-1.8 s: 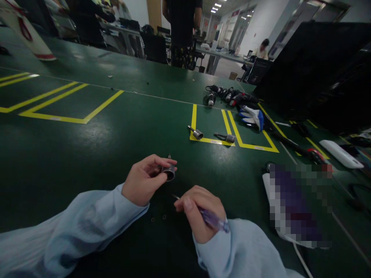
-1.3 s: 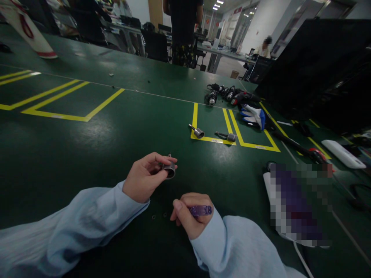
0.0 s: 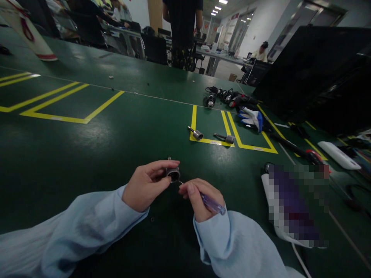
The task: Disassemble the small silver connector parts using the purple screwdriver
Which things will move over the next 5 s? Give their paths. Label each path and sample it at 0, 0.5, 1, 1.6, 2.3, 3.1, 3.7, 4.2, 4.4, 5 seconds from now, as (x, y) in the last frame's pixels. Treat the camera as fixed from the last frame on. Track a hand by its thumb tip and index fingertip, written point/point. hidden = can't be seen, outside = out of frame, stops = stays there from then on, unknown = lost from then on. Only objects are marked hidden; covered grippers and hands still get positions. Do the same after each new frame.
purple screwdriver: (205, 199) (206, 196) (203, 199) (201, 204) (202, 195) (194, 213) (191, 220) stops
right hand: (189, 187)/(178, 193) (189, 183)/(179, 187) (188, 186)/(178, 190) (185, 190)/(175, 187) (185, 183)/(175, 185) (179, 196)/(169, 195) (179, 201)/(171, 199) stops

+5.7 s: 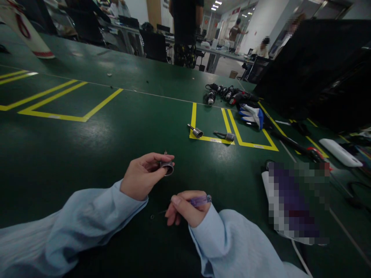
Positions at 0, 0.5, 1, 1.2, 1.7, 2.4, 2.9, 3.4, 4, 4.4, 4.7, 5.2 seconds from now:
purple screwdriver: (191, 203) (184, 220) (205, 206) (200, 205) (196, 212) (197, 217) (201, 215) (196, 165) (189, 157) (189, 157) (191, 156) (204, 164)
silver connector: (167, 168) (168, 169) (168, 164) (171, 168) (171, 174) (170, 175) (166, 172) (134, 115) (124, 103) (128, 103) (147, 110) (175, 146)
tiny metal ring: (152, 217) (152, 217) (164, 184) hidden hidden hidden hidden hidden hidden hidden hidden hidden
left hand: (173, 167)/(170, 161) (174, 170)/(171, 163) (171, 168)/(172, 155) (173, 171)/(175, 157) (175, 172)/(178, 162) (174, 172)/(178, 163) (173, 168)/(175, 161) (136, 113)/(137, 109) (128, 100)/(130, 102) (133, 107)/(131, 98) (152, 117)/(150, 106) (180, 151)/(179, 144)
right hand: (171, 196)/(165, 217) (160, 214)/(158, 236) (186, 193)/(172, 204) (186, 191)/(174, 189) (181, 195)/(171, 192) (181, 199)/(171, 194) (185, 196)/(172, 193) (183, 151)/(177, 160) (174, 146)/(171, 156) (173, 146)/(170, 156) (174, 146)/(171, 156) (192, 149)/(188, 172)

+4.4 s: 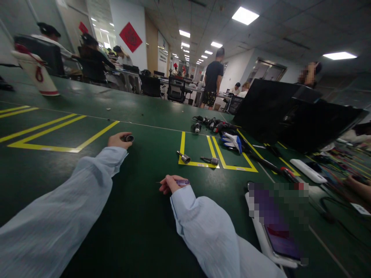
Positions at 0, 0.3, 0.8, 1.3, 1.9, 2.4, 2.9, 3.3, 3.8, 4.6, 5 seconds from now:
purple screwdriver: (176, 182) (178, 182) (187, 187) (199, 195) (197, 191) (203, 169) (205, 162) (189, 159) (202, 159) (177, 202) (180, 193)
silver connector: (128, 138) (143, 143) (165, 174) (167, 189) (168, 187) (165, 172) (162, 152) (177, 153) (191, 158) stops
silver connector: (184, 158) (184, 158) (184, 158) (184, 158) (184, 158) (184, 158) (184, 158) (191, 155) (202, 153) (170, 193) (165, 190)
left hand: (131, 142)/(130, 134) (147, 149)/(146, 140) (169, 178)/(168, 172) (174, 189)/(170, 190) (174, 189)/(171, 188) (175, 177)/(167, 172) (169, 157)/(165, 153) (183, 158)/(181, 152) (194, 167)/(193, 151) (159, 199)/(171, 186) (157, 191)/(162, 193)
right hand: (163, 174)/(161, 183) (164, 174)/(162, 183) (178, 176)/(175, 195) (185, 190)/(184, 192) (184, 188)/(182, 188) (195, 167)/(193, 166) (196, 155)/(196, 153) (188, 156)/(192, 154) (198, 150)/(205, 152) (164, 197)/(168, 188) (169, 189)/(167, 186)

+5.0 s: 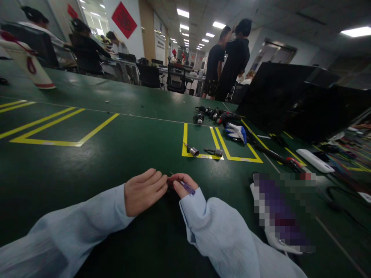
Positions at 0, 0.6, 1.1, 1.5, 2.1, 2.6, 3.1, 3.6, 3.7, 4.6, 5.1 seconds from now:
purple screwdriver: (185, 186) (192, 179) (185, 183) (188, 180) (177, 191) (175, 195) (176, 195) (194, 182) (194, 182) (183, 188) (175, 197)
silver connector: (169, 182) (158, 172) (154, 172) (156, 169) (157, 173) (157, 174) (157, 175) (157, 175) (158, 175) (161, 174) (161, 176)
left hand: (161, 184)/(166, 186) (154, 172)/(162, 164) (159, 176)/(162, 164) (157, 175)/(160, 161) (162, 174)/(162, 165) (161, 175)/(162, 166) (161, 175)/(162, 167) (161, 177)/(163, 166) (161, 177)/(163, 167) (163, 179)/(162, 167) (161, 179)/(163, 172)
right hand: (174, 182)/(171, 179) (181, 173)/(179, 177) (176, 182)/(173, 183) (177, 178)/(174, 179) (168, 185)/(161, 185) (167, 189)/(160, 189) (167, 189)/(161, 189) (189, 182)/(188, 184) (187, 183)/(187, 184) (172, 186)/(169, 189) (165, 192)/(162, 194)

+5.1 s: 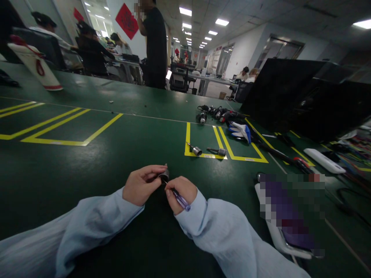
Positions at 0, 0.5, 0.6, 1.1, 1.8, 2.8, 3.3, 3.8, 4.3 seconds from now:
purple screwdriver: (178, 197) (177, 203) (177, 202) (197, 180) (192, 184) (186, 194) (181, 201) (179, 202) (195, 176)
left hand: (164, 179)/(166, 172) (162, 178)/(165, 172) (163, 179)/(165, 172) (162, 175)/(163, 168) (167, 177)/(168, 163) (166, 177)/(169, 168) stops
right hand: (168, 192)/(165, 194) (169, 197)/(164, 198) (169, 196)/(163, 198) (190, 184)/(191, 185) (184, 188)/(182, 190) (175, 187)/(170, 190) (172, 194)/(168, 197) (170, 194)/(166, 197) (182, 172)/(182, 174)

